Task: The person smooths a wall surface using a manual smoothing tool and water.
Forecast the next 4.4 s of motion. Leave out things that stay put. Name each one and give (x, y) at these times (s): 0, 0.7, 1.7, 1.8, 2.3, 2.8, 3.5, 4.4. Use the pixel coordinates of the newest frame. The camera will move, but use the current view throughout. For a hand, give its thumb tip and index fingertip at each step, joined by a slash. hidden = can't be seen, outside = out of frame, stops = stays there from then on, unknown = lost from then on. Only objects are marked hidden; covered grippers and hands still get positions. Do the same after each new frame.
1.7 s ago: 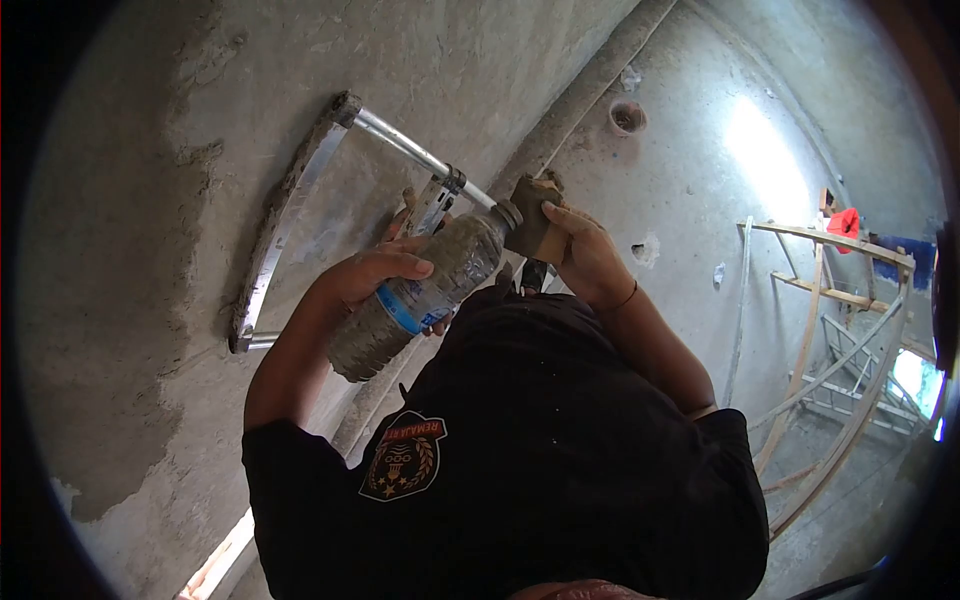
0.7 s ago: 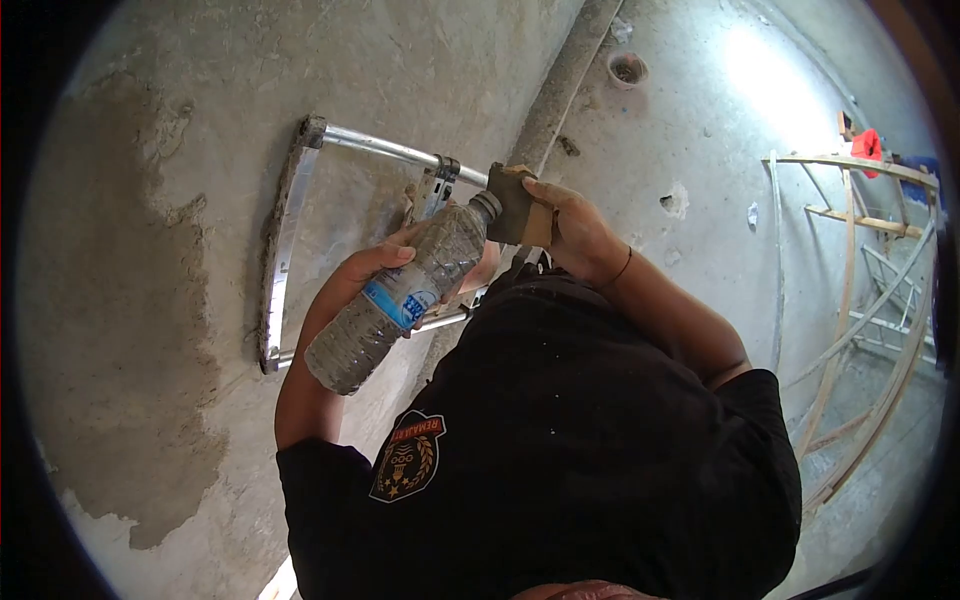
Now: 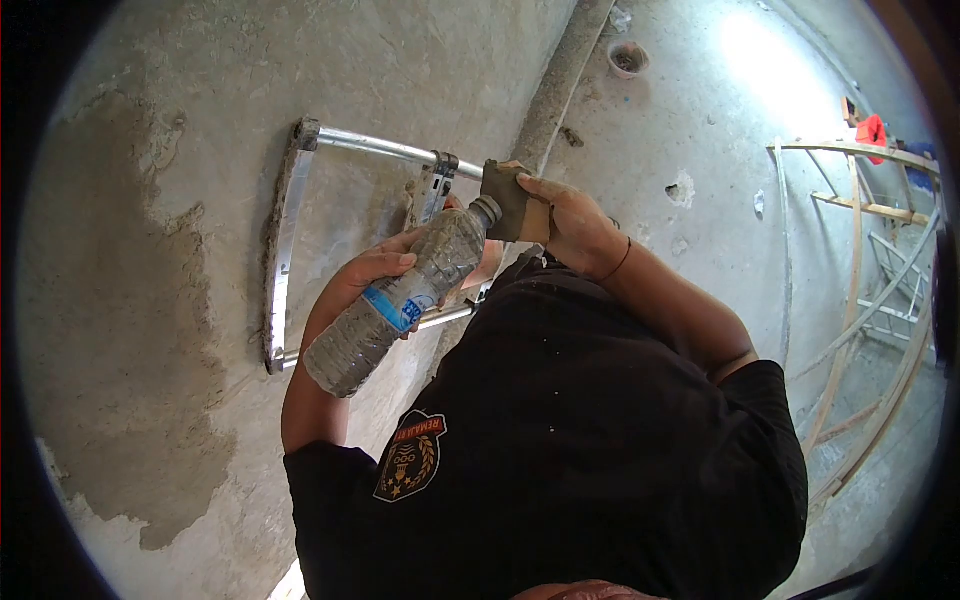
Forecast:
plastic water bottle with blue label: (402, 297) (399, 259) (358, 272) (363, 271) (369, 273) (373, 268) stops
cement-stained brown smoothing pad: (516, 201) (534, 173) (622, 90) (625, 90) (506, 67) (150, 228) (101, 452) (90, 441)
left hand: (410, 257)/(446, 235) (399, 275)/(400, 204) (374, 255)/(348, 258) (378, 255)/(353, 259) (383, 261)/(355, 269) stops
right hand: (522, 174)/(496, 179) (550, 148)/(520, 151) (631, 78)/(613, 72) (632, 75)/(616, 70) (517, 46)/(498, 48) (134, 216)/(127, 209) (105, 446)/(105, 455) (110, 434)/(107, 442)

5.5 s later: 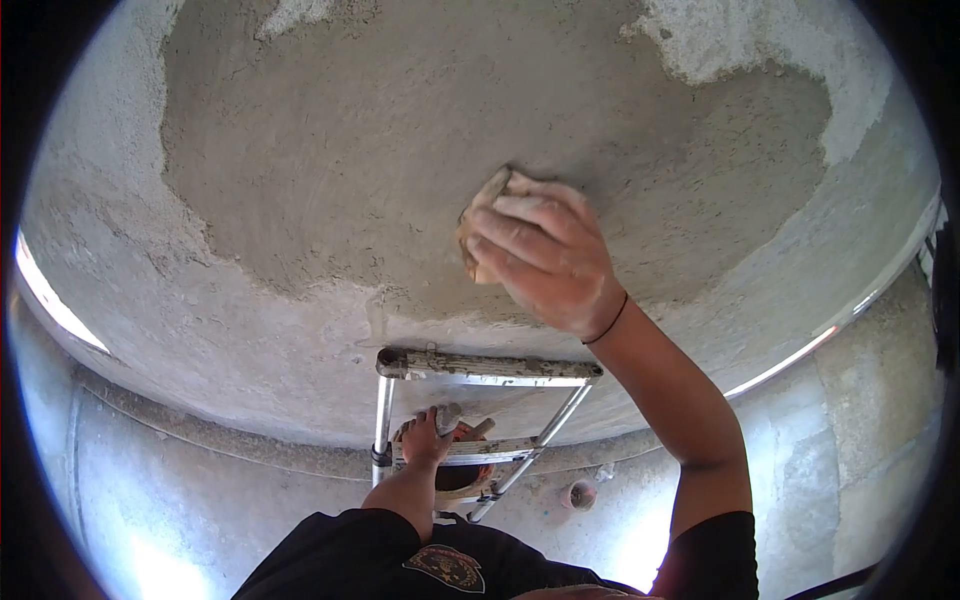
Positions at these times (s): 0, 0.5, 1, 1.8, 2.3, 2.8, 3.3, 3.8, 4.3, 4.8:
cement-stained brown smoothing pad: (485, 225) (584, 137) (576, 133) (507, 85) (555, 84) (574, 66) (467, 65) (435, 33) (382, 91) (347, 137)
right hand: (497, 245)/(495, 239) (583, 175)/(561, 156) (572, 165)/(554, 150) (492, 143)/(489, 128) (561, 124)/(542, 97) (575, 102)/(548, 75) (505, 92)/(471, 69) (474, 50)/(455, 41) (439, 83)/(412, 77) (400, 116)/(375, 114)

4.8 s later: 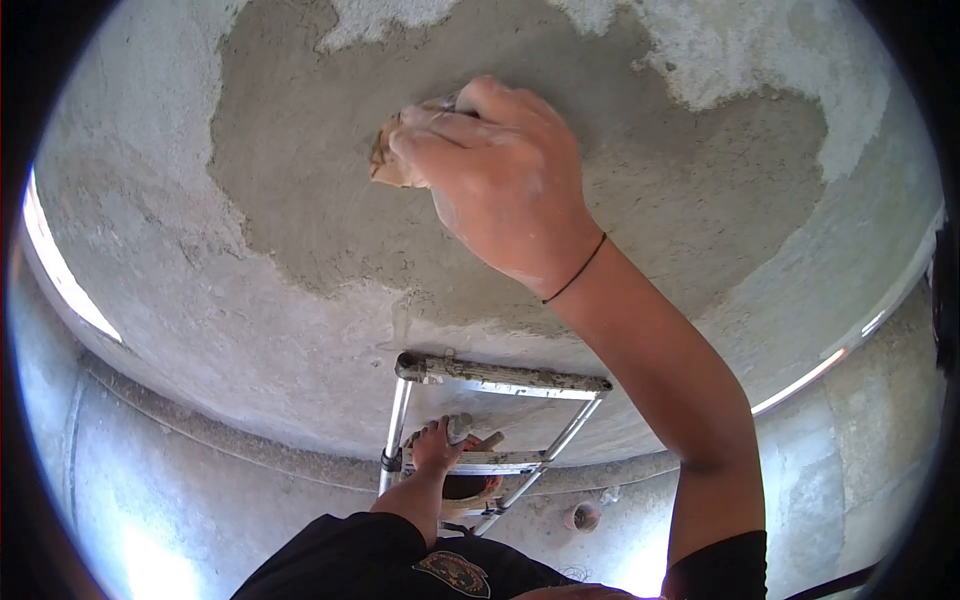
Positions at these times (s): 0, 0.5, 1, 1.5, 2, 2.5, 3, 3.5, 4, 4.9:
plastic water bottle with blue label: (458, 427) (457, 427) (459, 427) (458, 427) (456, 426) (457, 427) (454, 428) (452, 430) (446, 425) (586, 484)
cement-stained brown smoothing pad: (399, 147) (357, 155) (345, 249) (330, 272) (384, 283) (403, 291) (379, 368) (608, 509) (642, 567) (644, 542)
left hand: (463, 443)/(446, 417) (463, 445)/(444, 418) (464, 444)/(444, 418) (462, 444)/(444, 417) (462, 442)/(443, 417) (462, 439)/(444, 416) (456, 441)/(438, 420) (465, 439)/(445, 416) (462, 443)/(441, 417) (594, 490)/(595, 467)
right hand: (445, 133)/(425, 129) (389, 154)/(373, 139) (377, 243)/(351, 230) (346, 271)/(326, 261) (404, 287)/(392, 274) (430, 295)/(412, 276) (394, 378)/(383, 369) (602, 508)/(605, 502) (653, 567)/(650, 557) (654, 545)/(649, 531)

